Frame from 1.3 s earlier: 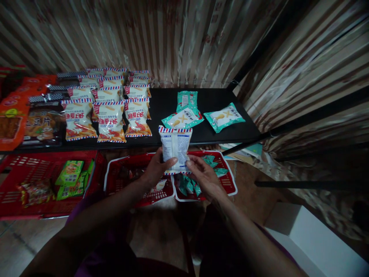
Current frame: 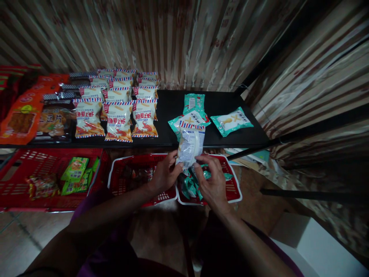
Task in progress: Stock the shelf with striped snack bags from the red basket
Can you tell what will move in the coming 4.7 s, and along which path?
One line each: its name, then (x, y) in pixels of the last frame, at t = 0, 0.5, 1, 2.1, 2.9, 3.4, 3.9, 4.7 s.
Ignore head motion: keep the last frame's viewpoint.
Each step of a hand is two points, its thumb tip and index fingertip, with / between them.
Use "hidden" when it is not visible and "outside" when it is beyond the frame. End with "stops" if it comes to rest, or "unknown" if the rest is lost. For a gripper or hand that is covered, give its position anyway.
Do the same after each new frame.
white snack bag with striped edges: (190, 145) (195, 148) (196, 148) (182, 80) (170, 85) (169, 84) (169, 84) (165, 88)
left hand: (185, 165)/(183, 153) (191, 185)/(194, 162) (178, 161)/(177, 150) (177, 97)/(173, 88) (173, 92)/(170, 92) (172, 91)/(173, 92) (172, 91)/(173, 90) unknown
right hand: (197, 164)/(196, 157) (192, 168)/(194, 156) (200, 160)/(195, 154) (182, 90)/(184, 84) (173, 90)/(173, 89) (173, 92)/(175, 89) (173, 92)/(175, 87) (162, 182)/(159, 179)

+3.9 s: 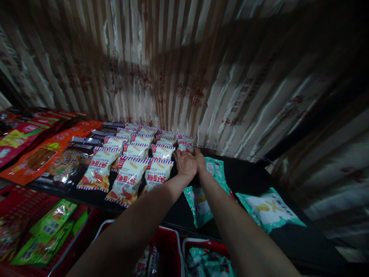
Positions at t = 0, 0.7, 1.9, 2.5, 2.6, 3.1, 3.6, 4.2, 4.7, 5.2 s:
right hand: (188, 153)/(190, 148) outside outside/(172, 274) unknown

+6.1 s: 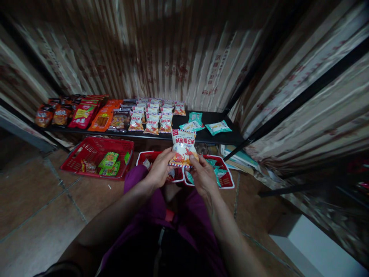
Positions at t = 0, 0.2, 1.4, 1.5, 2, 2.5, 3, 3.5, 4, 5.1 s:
white snack bag with striped edges: (183, 149) (180, 151) (182, 150) (183, 150) (185, 150) (186, 149) (182, 154) (185, 156) (186, 156) (187, 160)
left hand: (177, 153)/(179, 148) (179, 150)/(180, 149) (180, 151)/(179, 150) (181, 152)/(181, 150) (182, 154)/(181, 149) (185, 149)/(183, 145) (174, 138)/(177, 142) (175, 140)/(179, 144) (178, 139)/(180, 145) (186, 159)/(185, 152)
right hand: (190, 155)/(189, 153) (188, 155)/(188, 154) (192, 161)/(195, 165) (193, 161)/(197, 164) (197, 161)/(199, 164) (191, 169)/(189, 171) (184, 175)/(181, 175) (185, 170)/(184, 170) (182, 172)/(184, 173) (203, 154)/(198, 152)

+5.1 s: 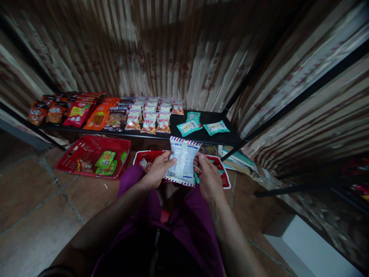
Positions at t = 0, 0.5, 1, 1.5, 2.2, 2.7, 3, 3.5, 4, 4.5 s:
white snack bag with striped edges: (183, 162) (186, 158) (182, 154) (179, 148) (190, 154) (186, 155) (189, 157) (191, 125) (184, 105) (181, 108)
left hand: (181, 160)/(181, 153) (180, 166)/(180, 159) (179, 163)/(177, 157) (176, 163)/(174, 149) (173, 159)/(173, 154) (178, 161)/(176, 158) (182, 164)/(180, 161) (181, 133)/(183, 131) (181, 113)/(178, 109) (179, 114)/(175, 112)
right hand: (199, 155)/(194, 153) (195, 147)/(195, 149) (188, 156)/(192, 148) (187, 159)/(188, 152) (194, 157)/(191, 158) (192, 157)/(190, 160) (195, 160)/(193, 162) (193, 130)/(194, 129) unknown

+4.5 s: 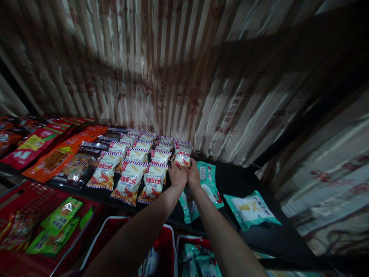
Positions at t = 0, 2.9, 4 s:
left hand: (179, 167)/(173, 160) (151, 254)/(149, 248) unknown
right hand: (186, 165)/(189, 158) outside/(156, 258) unknown

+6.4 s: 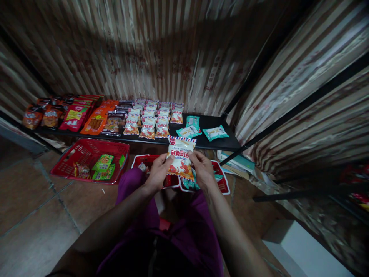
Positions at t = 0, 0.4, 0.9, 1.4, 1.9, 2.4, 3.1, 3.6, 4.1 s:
white snack bag with striped edges: (180, 158) (182, 157) (174, 147) (175, 149) (178, 152) (182, 149) (177, 155) (175, 160) (183, 167)
left hand: (176, 156)/(178, 155) (179, 159)/(182, 162) (175, 154)/(176, 156) (174, 153)/(174, 157) (176, 160)/(178, 159) (177, 154)/(172, 147) (175, 145)/(177, 147) (169, 145)/(172, 149) (179, 151)/(180, 153)
right hand: (189, 152)/(188, 152) (188, 150)/(189, 153) (198, 156)/(191, 161) (179, 167)/(182, 166) (191, 161)/(192, 158) (194, 166)/(192, 160) (178, 177)/(172, 167) (173, 183)/(176, 170) (192, 154)/(191, 153)

